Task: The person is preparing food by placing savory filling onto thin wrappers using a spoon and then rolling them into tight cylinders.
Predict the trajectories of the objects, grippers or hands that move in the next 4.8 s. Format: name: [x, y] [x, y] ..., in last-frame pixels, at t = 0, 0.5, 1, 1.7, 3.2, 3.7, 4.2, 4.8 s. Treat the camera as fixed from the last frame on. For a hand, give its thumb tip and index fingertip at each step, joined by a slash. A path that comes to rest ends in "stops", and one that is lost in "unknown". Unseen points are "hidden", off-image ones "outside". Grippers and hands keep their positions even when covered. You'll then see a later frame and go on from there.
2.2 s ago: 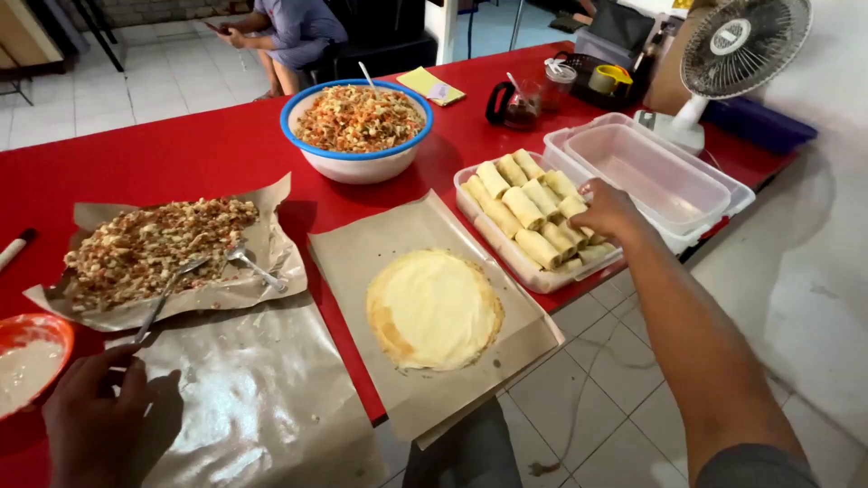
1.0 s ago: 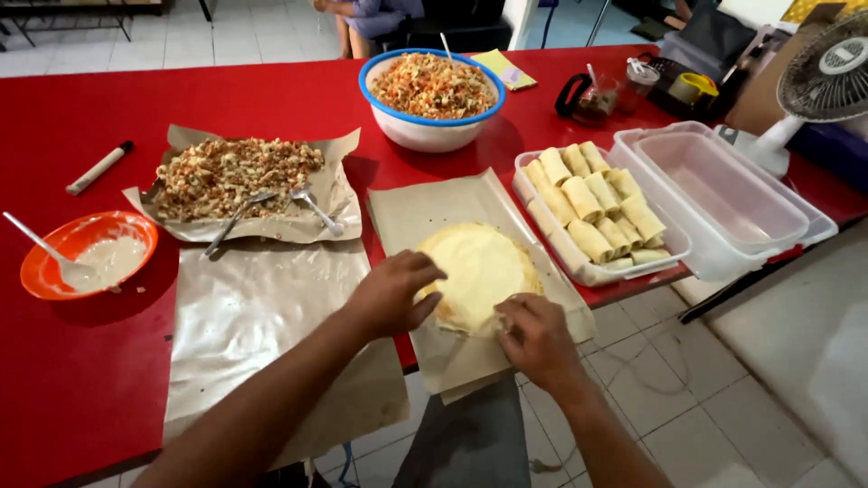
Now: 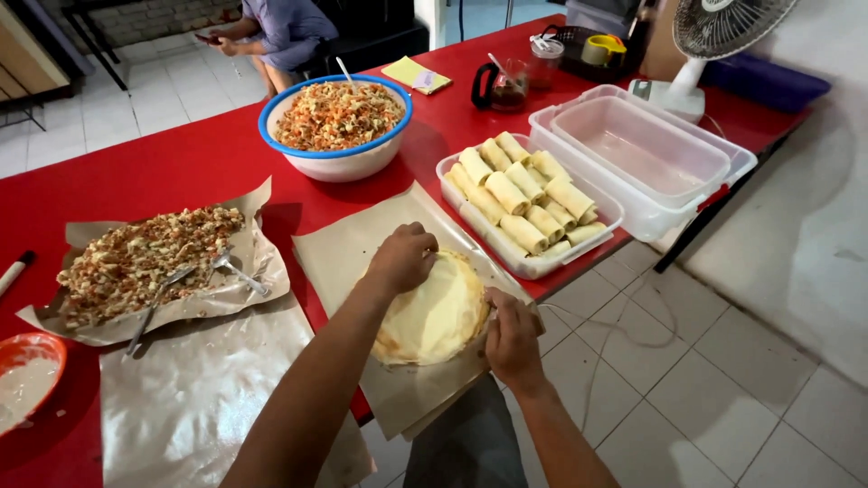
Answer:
thin round pale wrapper: [434, 309] [434, 308] [429, 310] [430, 308] [376, 333] [177, 356] [213, 432] [237, 405]
left hand: [433, 256]/[434, 250] [429, 261]/[434, 257] [431, 266]/[435, 264] [422, 283]/[420, 255] [334, 289]/[349, 265] [104, 321]/[112, 292] outside [219, 460]/[186, 412]
right hand: [497, 314]/[485, 293] [496, 311]/[488, 288] [459, 293]/[459, 266] [455, 261]/[453, 255] [403, 284]/[396, 287] [191, 315]/[179, 315] [306, 459]/[283, 445] [263, 443]/[263, 374]

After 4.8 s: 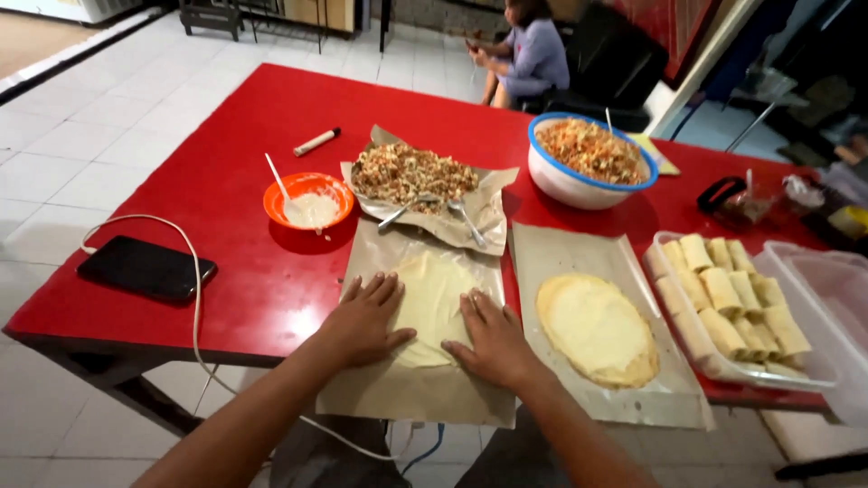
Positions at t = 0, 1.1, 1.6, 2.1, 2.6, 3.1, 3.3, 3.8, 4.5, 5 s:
metal spoon: [467, 222] [467, 222] [467, 222] [467, 222] [467, 222] [462, 214] [462, 201] [459, 183] [472, 188] [468, 207]
metal fork: [404, 210] [404, 210] [404, 210] [404, 210] [404, 210] [416, 191] [436, 172] [403, 176] [408, 204] [410, 197]
left hand: [417, 332]/[403, 288] [435, 309]/[420, 266] [454, 293]/[435, 256] [446, 266]/[437, 231] [381, 243]/[382, 231] [405, 206]/[407, 202] [439, 169]/[441, 164] [401, 174]/[403, 169] [406, 203]/[418, 191] [405, 200]/[415, 191]
right hand: [443, 344]/[461, 298] [467, 349]/[471, 318] [487, 341]/[484, 315] [506, 339]/[496, 315] [508, 334]/[505, 311] [478, 246]/[468, 217] [476, 223]/[472, 198] [475, 193]/[469, 192] [486, 199]/[484, 199] [479, 221]/[473, 209]

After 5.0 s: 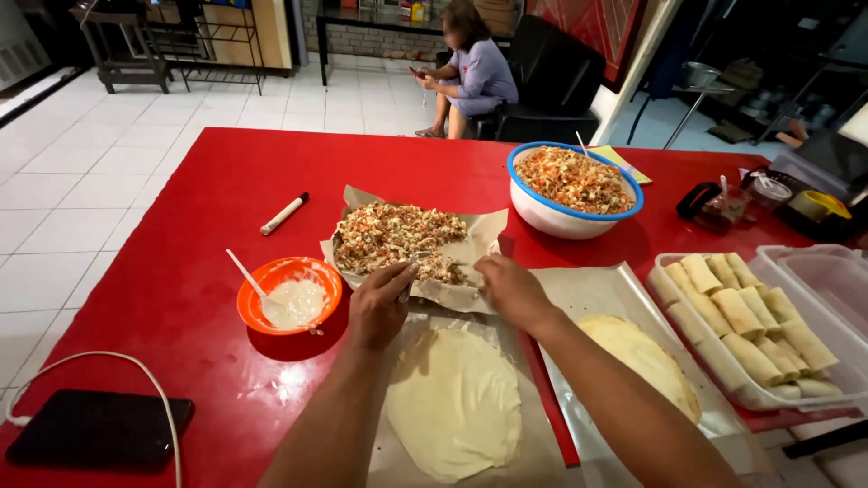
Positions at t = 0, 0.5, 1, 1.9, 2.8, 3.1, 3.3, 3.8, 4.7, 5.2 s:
metal spoon: [469, 268] [482, 258] [468, 249] [466, 263] [457, 263] [461, 256] [453, 258] [454, 263] [453, 265] [467, 261]
right hand: [487, 285]/[478, 272] [499, 270]/[491, 257] [486, 261]/[483, 257] [483, 267]/[474, 263] [486, 263]/[477, 266] [484, 258]/[476, 261] [472, 262]/[465, 265] [473, 265]/[467, 267] [468, 268]/[465, 270] [483, 263]/[481, 266]

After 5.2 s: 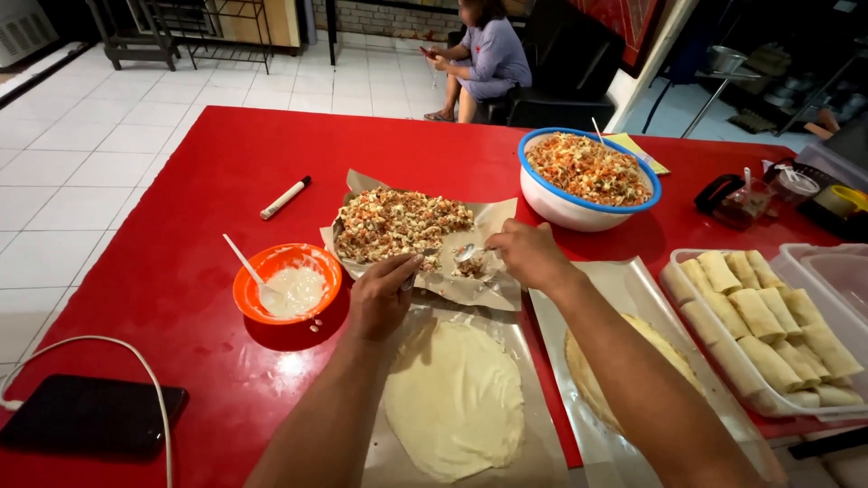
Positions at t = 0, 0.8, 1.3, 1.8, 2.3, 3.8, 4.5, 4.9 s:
metal spoon: [476, 251] [486, 260] [492, 241] [475, 254] [494, 254] [491, 276] [472, 264] [487, 280]
metal fork: [422, 256] [423, 256] [424, 256] [424, 257] [428, 256] [427, 258] [409, 243] [408, 243]
left hand: [410, 271]/[421, 260] [411, 272]/[423, 262] [413, 272]/[424, 261] [413, 271]/[425, 262] [413, 275]/[427, 263] [413, 274]/[428, 261] [401, 264]/[413, 250] [400, 262]/[408, 247]
right hand: [493, 254]/[491, 256] [508, 262]/[496, 260] [516, 257]/[506, 250] [500, 268]/[488, 252] [526, 273]/[507, 258] [508, 289]/[491, 270] [491, 269]/[475, 263] [513, 280]/[498, 274]

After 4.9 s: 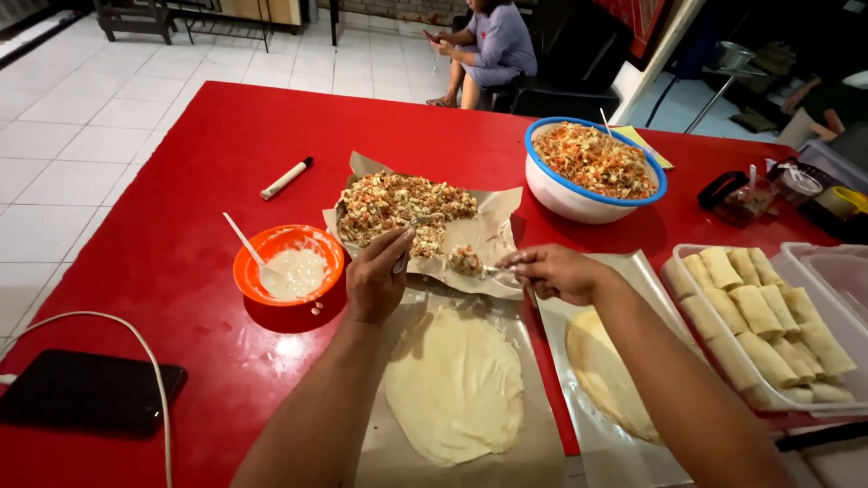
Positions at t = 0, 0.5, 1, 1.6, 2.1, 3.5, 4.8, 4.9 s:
metal spoon: [491, 268] [510, 382] [498, 375] [514, 381] [508, 214] [493, 224] [484, 256] [484, 254]
metal fork: [414, 228] [417, 234] [420, 237] stops
right hand: [517, 270]/[502, 263] [541, 377]/[520, 377] [532, 389]/[507, 376] [557, 419]/[534, 391] [536, 236]/[521, 223] [518, 240]/[500, 228] [513, 271]/[499, 258] [508, 268]/[498, 253]

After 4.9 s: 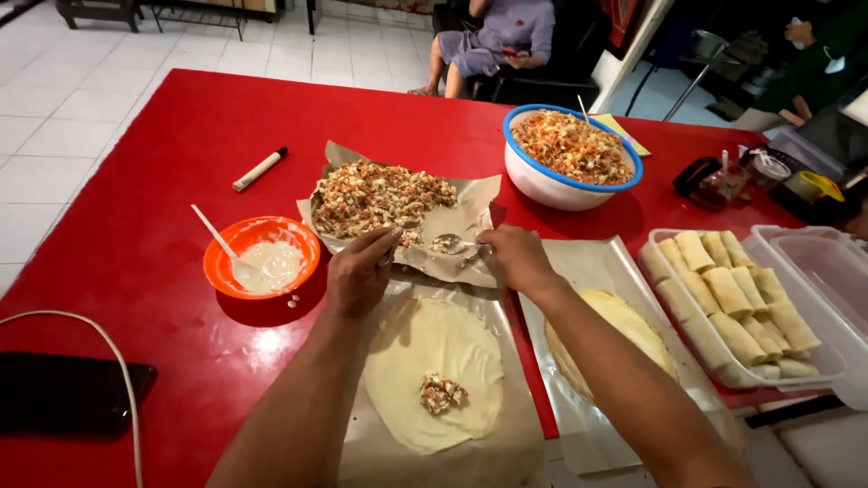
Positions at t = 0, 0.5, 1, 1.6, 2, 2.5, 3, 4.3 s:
metal spoon: [464, 244] [453, 243] [485, 309] [478, 381] [497, 376] [495, 359] [483, 366] [455, 203]
right hand: [488, 257]/[478, 242] [473, 244]/[466, 238] [505, 314]/[497, 300] [507, 394]/[502, 385] [524, 390]/[521, 386] [522, 374]/[519, 369] [512, 386]/[505, 387] [481, 215]/[469, 206]

